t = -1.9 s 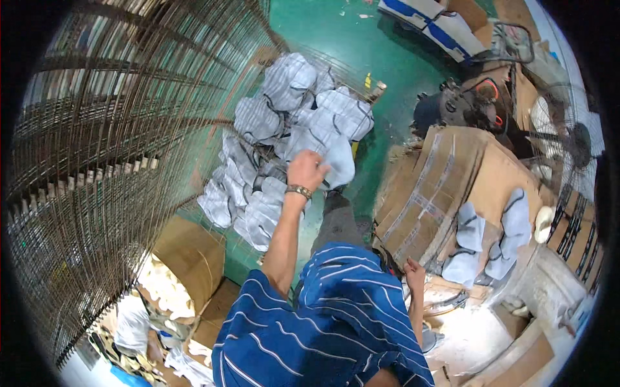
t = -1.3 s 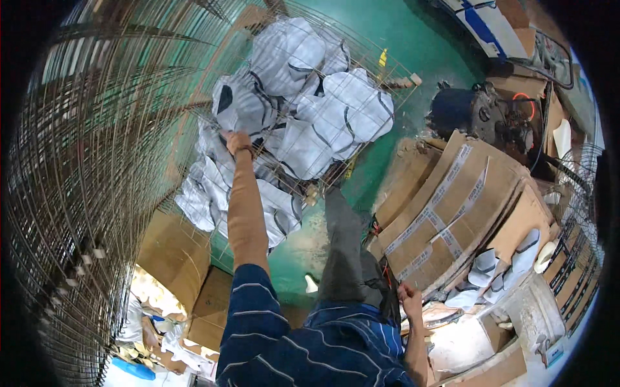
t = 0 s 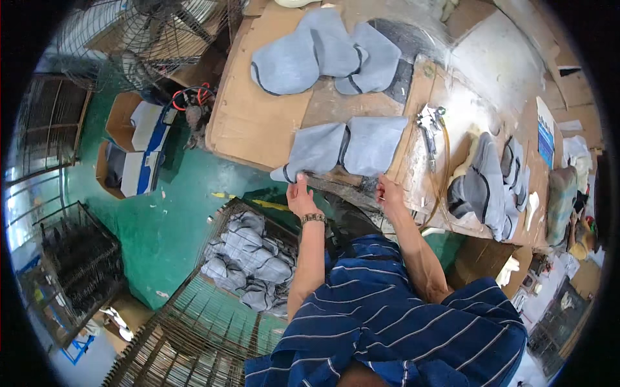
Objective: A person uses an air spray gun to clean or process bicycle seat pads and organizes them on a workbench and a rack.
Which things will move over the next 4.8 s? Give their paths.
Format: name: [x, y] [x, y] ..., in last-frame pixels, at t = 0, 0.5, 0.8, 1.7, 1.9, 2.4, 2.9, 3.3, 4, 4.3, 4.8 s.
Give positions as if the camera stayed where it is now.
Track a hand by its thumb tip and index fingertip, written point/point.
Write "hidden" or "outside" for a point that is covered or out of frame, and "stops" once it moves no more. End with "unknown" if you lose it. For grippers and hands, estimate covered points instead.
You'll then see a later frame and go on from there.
gray seat pad with black stripe: [313, 151] [300, 151] [289, 175] [224, 299] [237, 297] [215, 315] [228, 287] stops
gray seat pad with black stripe: [374, 145] [376, 145] [370, 152] [194, 244] [204, 249] [185, 285] [211, 267] stops
left hand: [299, 174]/[294, 181] [295, 172]/[291, 172] [277, 192]/[273, 197] [239, 303]/[239, 301] [249, 296]/[254, 296] [228, 312]/[232, 313] [246, 290]/[251, 282] [257, 294]/[259, 280] [212, 240]/[217, 230] [207, 196]/[216, 183] [267, 107]/[275, 110]
right hand: [381, 174]/[382, 183] [377, 169]/[380, 177] [387, 163]/[389, 168] [216, 242]/[220, 237] [205, 237]/[208, 235] [184, 282]/[185, 276] [214, 256]/[209, 245] [251, 224]/[252, 225] [279, 212]/[283, 204] [286, 194]/[284, 194] [371, 108]/[366, 116]

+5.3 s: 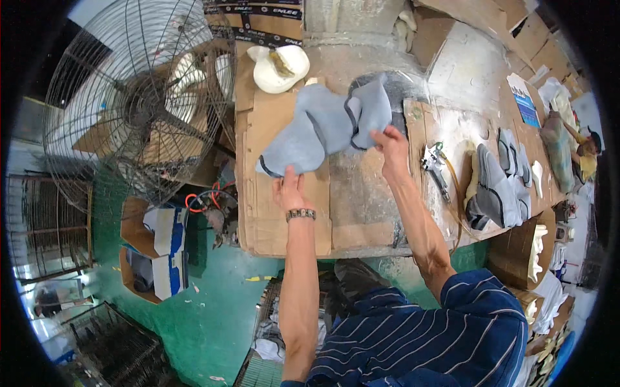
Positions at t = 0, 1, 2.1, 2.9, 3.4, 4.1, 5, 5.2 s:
pair of gray seat pads: [308, 134] outside [319, 326] [316, 335] [316, 335] hidden hidden hidden
gray seat pad with black stripe: [371, 113] [200, 360] [288, 313] [288, 313] [288, 313] hidden hidden hidden
left hand: [290, 168]/[283, 172] outside [350, 325]/[350, 318] [358, 319]/[364, 318] [344, 311]/[347, 307] [466, 326]/[491, 274] [482, 242]/[491, 226] [501, 240]/[505, 224]
right hand: [373, 133]/[378, 132] [215, 378]/[205, 369] [315, 281]/[310, 276] [360, 287]/[359, 279] [408, 281]/[405, 272] [460, 277]/[457, 274] unknown

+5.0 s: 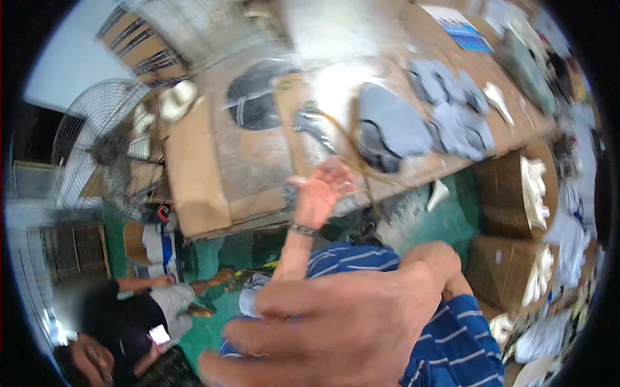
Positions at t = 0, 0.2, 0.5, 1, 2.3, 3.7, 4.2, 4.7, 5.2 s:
bunch of gray seat pads: [450, 131] [450, 131] [450, 131] [450, 131] [450, 131] [450, 131] [450, 131] [452, 125] [483, 188]
gray seat pad with black stripe: [475, 132] [475, 132] [475, 132] [475, 132] [475, 132] [475, 132] [475, 132] [483, 137] [494, 229]
left hand: [289, 178]/[336, 159] [314, 168]/[357, 150] [332, 149]/[377, 138] [424, 168]/[411, 122] [412, 168]/[409, 122] [417, 141]/[402, 109] [459, 152]/[453, 159] [458, 141]/[453, 146] [476, 179]/[473, 184]
right hand: [291, 362]/[251, 382] [429, 368]/[402, 385] [522, 188]/[529, 170] [421, 227]/[424, 209] [498, 219]/[497, 182] [442, 226]/[445, 220] [493, 153]/[486, 159] [491, 151]/[491, 154] [491, 246]/[488, 248]

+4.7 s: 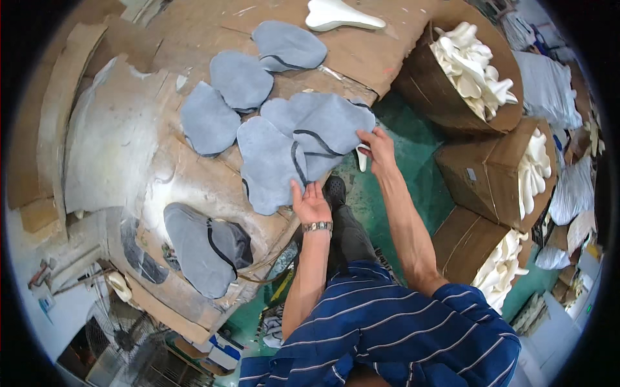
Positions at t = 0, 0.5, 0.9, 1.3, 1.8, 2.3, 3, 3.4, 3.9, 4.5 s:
bunch of gray seat pads: [271, 163] [350, 220] [361, 250] [389, 291] [407, 320] [395, 308] stops
gray seat pad with black stripe: [331, 125] [403, 241] [402, 306] [359, 321] [363, 337] [357, 326] stops
left hand: [289, 182]/[297, 176] [330, 239]/[340, 230] [347, 252]/[351, 247] [399, 296]/[392, 293] [408, 324]/[402, 321] [404, 312]/[390, 308] [388, 278]/[377, 274] [341, 243]/[353, 240] [234, 154]/[251, 150] [234, 114]/[223, 133]
right hand: [359, 131]/[363, 131] [415, 264]/[415, 263] [396, 326]/[392, 323] [368, 336]/[363, 335] [359, 352]/[356, 347] [363, 327]/[358, 324] [369, 319]/[365, 318] [374, 292]/[368, 291] [364, 176]/[356, 178] [316, 62]/[320, 68]

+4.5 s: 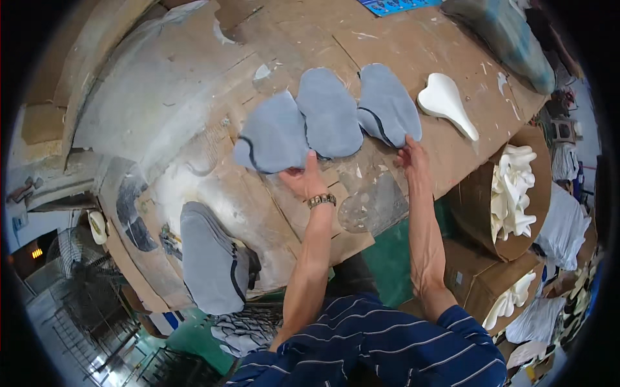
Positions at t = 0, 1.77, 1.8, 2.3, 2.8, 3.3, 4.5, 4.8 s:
pair of gray seat pads: [300, 124] [338, 364] [338, 367] [323, 337] [323, 334] stops
gray seat pad with black stripe: [388, 106] [306, 377] [305, 378] [290, 341] stops
left hand: [311, 151]/[287, 157] [332, 366]/[345, 356] [331, 369]/[344, 359] [316, 335]/[325, 327] [315, 333]/[325, 325] [317, 344]/[317, 333] outside/[333, 382] [328, 383]/[323, 377]
right hand: [405, 135]/[405, 143] [300, 385]/[297, 381] outside/[295, 383] [281, 339]/[279, 333] [322, 340]/[324, 332] [321, 336]/[324, 328] outside outside

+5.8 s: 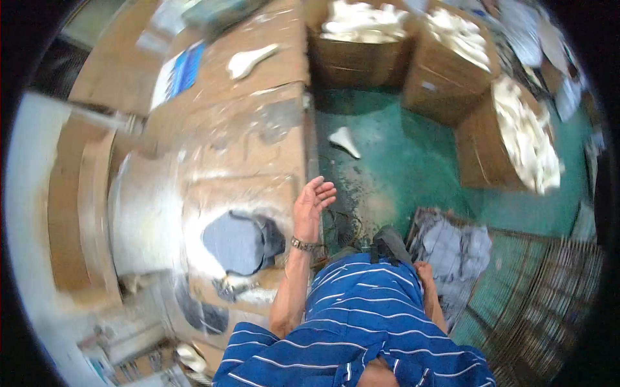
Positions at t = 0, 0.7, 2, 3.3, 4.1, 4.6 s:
metal air spray gun: [232, 287] [232, 287] [225, 292] [350, 152] [365, 168] [294, 288]
left hand: [305, 190]/[318, 180] [254, 231]/[226, 239] [297, 367]/[296, 353] [262, 250]/[227, 253] [280, 260]/[231, 268] [343, 305]/[335, 314]
right hand: [415, 264]/[413, 268] [329, 172]/[329, 169] [244, 285]/[227, 282] [382, 157]/[330, 143] [408, 167]/[333, 154] [353, 261]/[259, 264]

